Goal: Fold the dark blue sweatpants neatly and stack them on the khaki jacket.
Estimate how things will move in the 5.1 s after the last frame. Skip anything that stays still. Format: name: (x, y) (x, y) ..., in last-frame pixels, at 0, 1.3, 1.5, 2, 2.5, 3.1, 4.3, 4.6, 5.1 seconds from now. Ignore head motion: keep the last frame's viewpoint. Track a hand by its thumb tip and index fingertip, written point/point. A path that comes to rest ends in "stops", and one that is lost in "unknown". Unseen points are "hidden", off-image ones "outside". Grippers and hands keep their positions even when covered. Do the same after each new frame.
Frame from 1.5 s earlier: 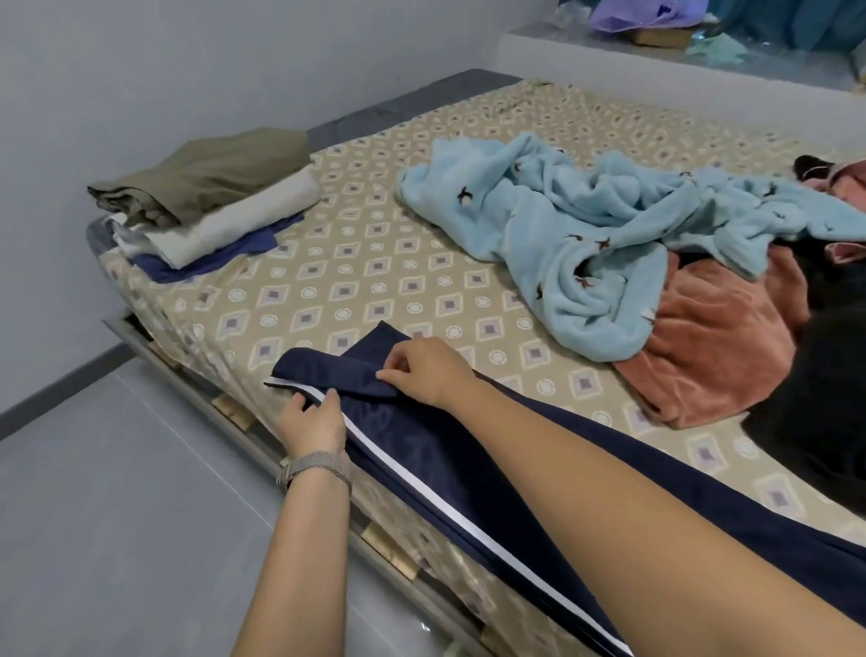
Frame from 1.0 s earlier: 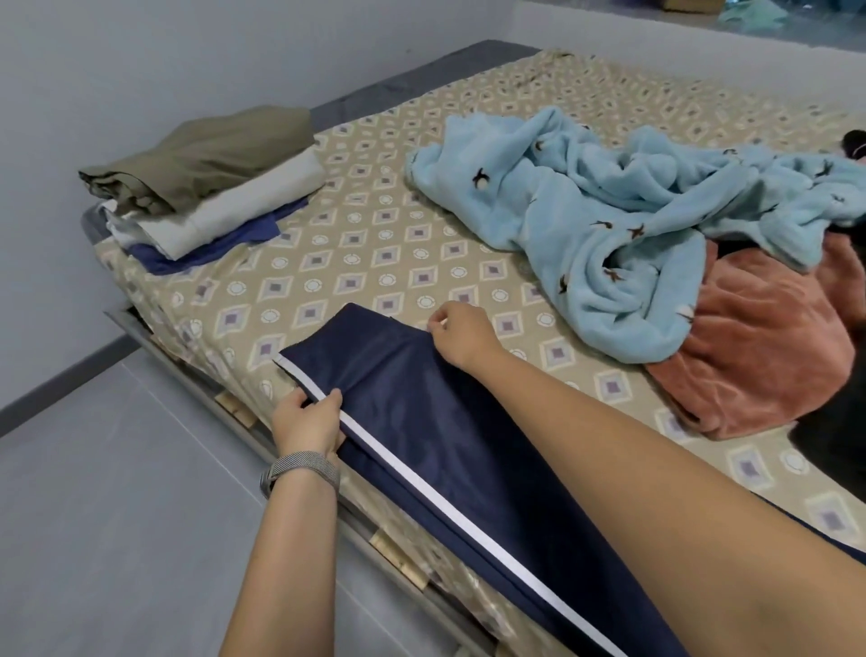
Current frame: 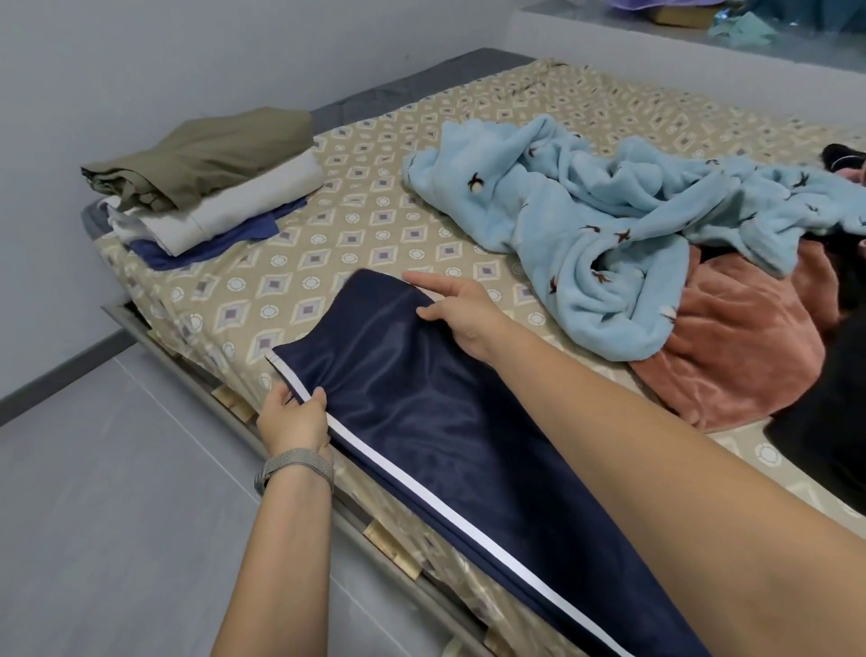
dark blue sweatpants with white stripes: (521, 488) (761, 632) (794, 625) outside outside outside outside outside outside
left hand: (319, 393)/(313, 378) (652, 544)/(592, 457) outside outside outside outside outside outside outside
right hand: (420, 315)/(400, 277) (829, 640)/outside outside outside outside outside outside outside outside

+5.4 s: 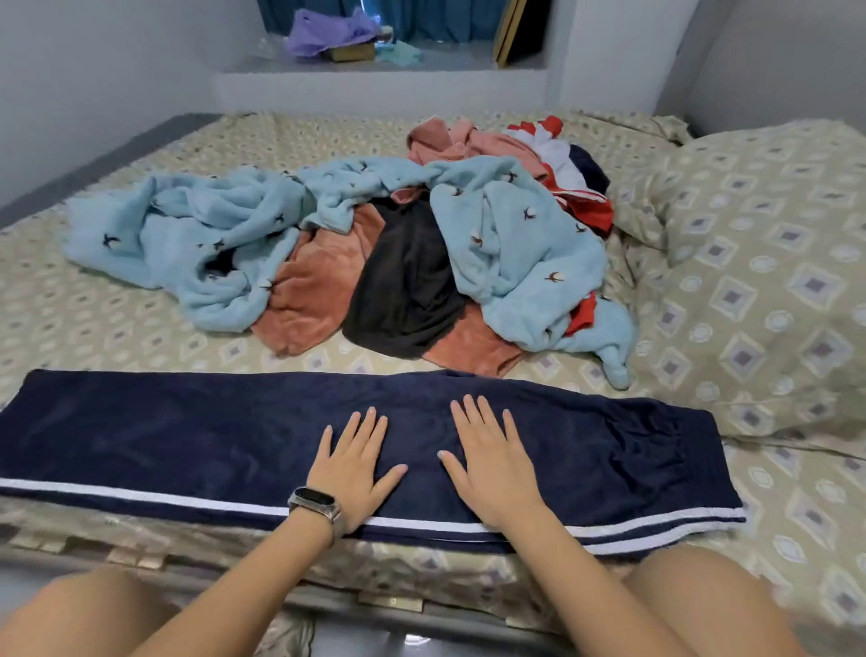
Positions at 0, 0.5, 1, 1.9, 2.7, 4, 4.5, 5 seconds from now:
dark blue sweatpants with white stripes: (399, 447) (351, 449) (363, 439) (299, 436) (325, 447) (372, 466) (414, 428) (440, 437)
left hand: (401, 464)/(382, 408) (249, 446)/(261, 406) (176, 410)/(176, 383) (7, 447)/(7, 469) (2, 448)/outside (330, 415)/(340, 373) (450, 477)/(482, 445) (448, 504)/(481, 467)
right hand: (446, 448)/(460, 402) (437, 418)/(466, 381) (254, 430)/(306, 382) (179, 425)/(177, 416) (172, 443)/(183, 419) (323, 366)/(329, 377) (464, 420)/(457, 414) (466, 421)/(473, 432)

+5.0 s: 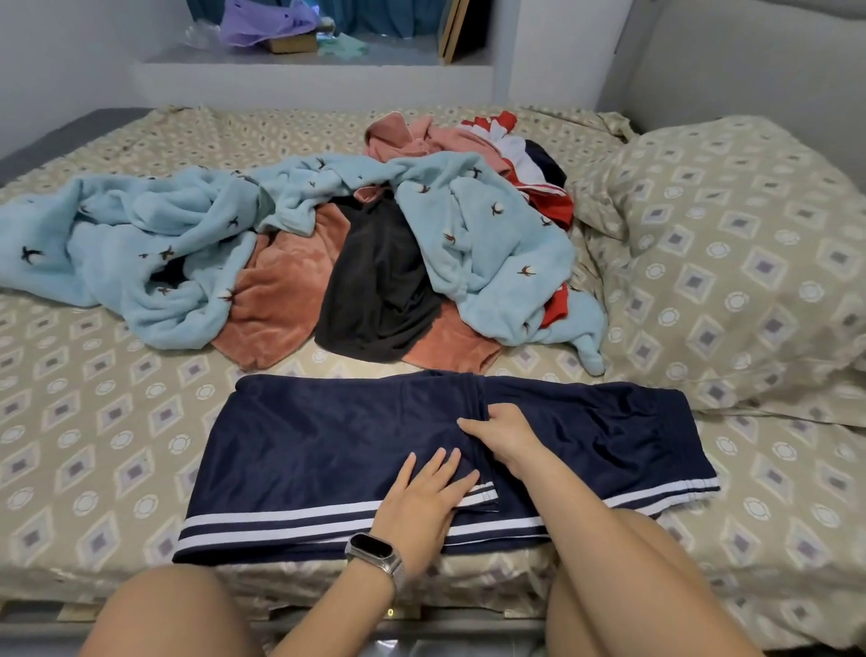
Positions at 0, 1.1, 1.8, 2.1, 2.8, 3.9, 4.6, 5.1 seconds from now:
dark blue sweatpants with white stripes: (433, 440) (431, 454) (437, 453) (436, 456) (296, 463) (324, 462) (49, 345) outside
left hand: (448, 508)/(478, 466) (428, 483)/(416, 462) (612, 532)/(607, 468) (623, 504)/(607, 487) (170, 407)/(231, 397) (225, 429)/(210, 459) outside unknown
right hand: (457, 421)/(464, 432) (474, 413)/(465, 420) (647, 445)/(676, 466) (636, 419)/(644, 427) (205, 378)/(224, 372) (386, 416)/(403, 422) (161, 237)/(167, 246) outside

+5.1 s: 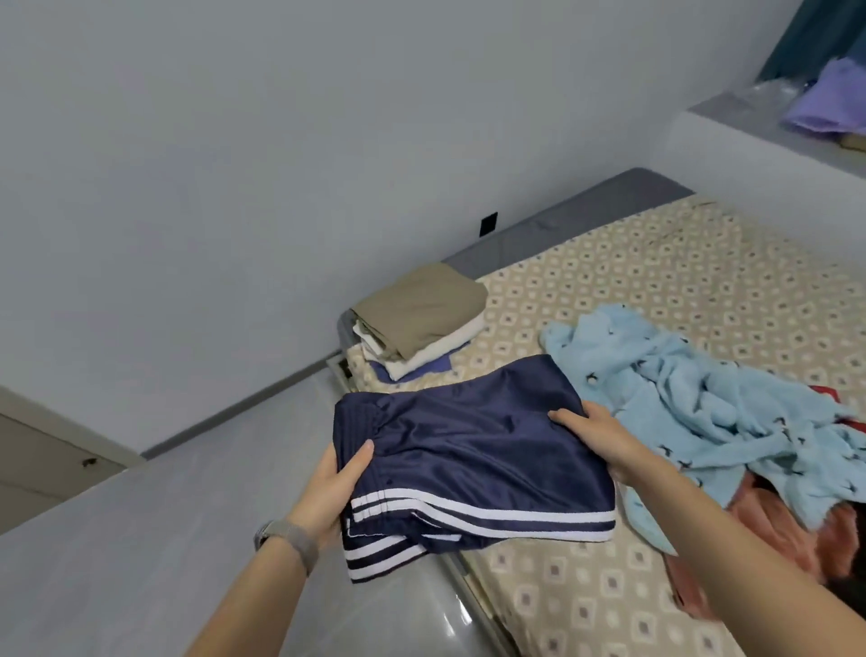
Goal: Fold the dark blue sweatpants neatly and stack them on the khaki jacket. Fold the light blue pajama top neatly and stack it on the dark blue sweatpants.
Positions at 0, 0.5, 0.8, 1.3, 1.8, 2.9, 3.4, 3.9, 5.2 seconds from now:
dark blue sweatpants with white stripes: (474, 461) (433, 306) (414, 277) (411, 295) (416, 314) (455, 294) stops
light blue fleece pajama top: (670, 400) (670, 400) (670, 400) (670, 400) (670, 400) (661, 403) (703, 401) (806, 358) hidden
left hand: (378, 440)/(373, 427) (368, 294)/(365, 291) (361, 273)/(357, 270) (389, 284)/(380, 270) (423, 332)/(404, 321) (547, 419)/(549, 417) (652, 358)/(659, 386) outside unknown
right hand: (550, 412)/(543, 410) (482, 259)/(481, 269) (453, 235)/(457, 243) (421, 271)/(433, 256) (419, 306)/(431, 287) (614, 398)/(615, 392) (719, 388)/(753, 387) outside unknown

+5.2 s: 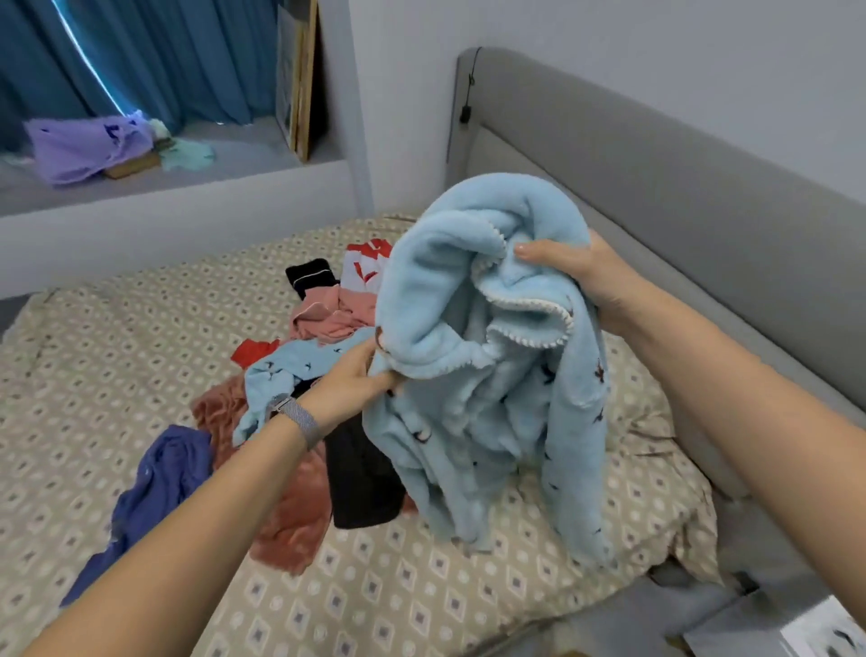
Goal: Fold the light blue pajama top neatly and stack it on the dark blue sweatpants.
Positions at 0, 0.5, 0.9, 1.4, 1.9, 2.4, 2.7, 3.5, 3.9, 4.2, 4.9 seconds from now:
light blue fleece pajama top: (487, 373) (516, 393) (485, 476) (516, 560) (595, 637) (567, 611) (476, 492) (434, 454) (431, 452) (428, 453) (426, 466)
left hand: (417, 366)/(414, 353) (446, 380)/(447, 401) (424, 434)/(427, 439) (445, 487)/(432, 499) (505, 550)/(469, 603) (449, 538)/(387, 561) (377, 409)/(343, 439) (372, 402)/(359, 389) (379, 383)/(366, 379) (389, 388)/(385, 380) (402, 426)/(383, 414)
right hand: (510, 247)/(506, 235) (530, 338)/(519, 324) (489, 419)/(492, 386) (538, 485)/(523, 460) (657, 450)/(651, 433) (583, 414)/(592, 416) (491, 374)/(508, 379) (443, 383)/(443, 364) (426, 368)/(424, 354) (429, 380)/(408, 369) (418, 425)/(410, 402)

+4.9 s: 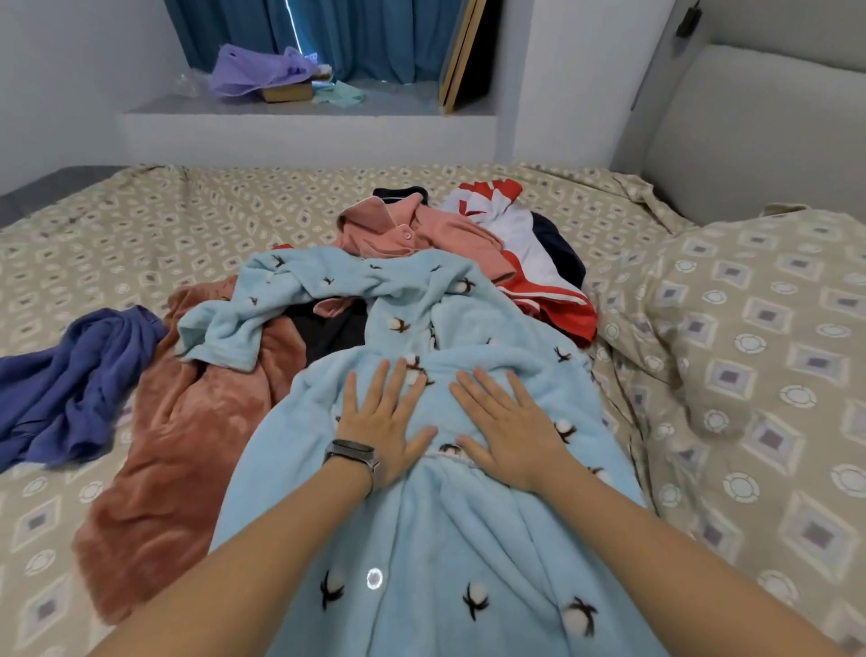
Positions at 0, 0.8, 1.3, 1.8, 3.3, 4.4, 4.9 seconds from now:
light blue fleece pajama top: (433, 528) outside outside outside outside outside outside
left hand: (429, 425)/(407, 394) outside outside outside outside outside outside
right hand: (460, 435)/(461, 389) outside outside outside outside outside outside

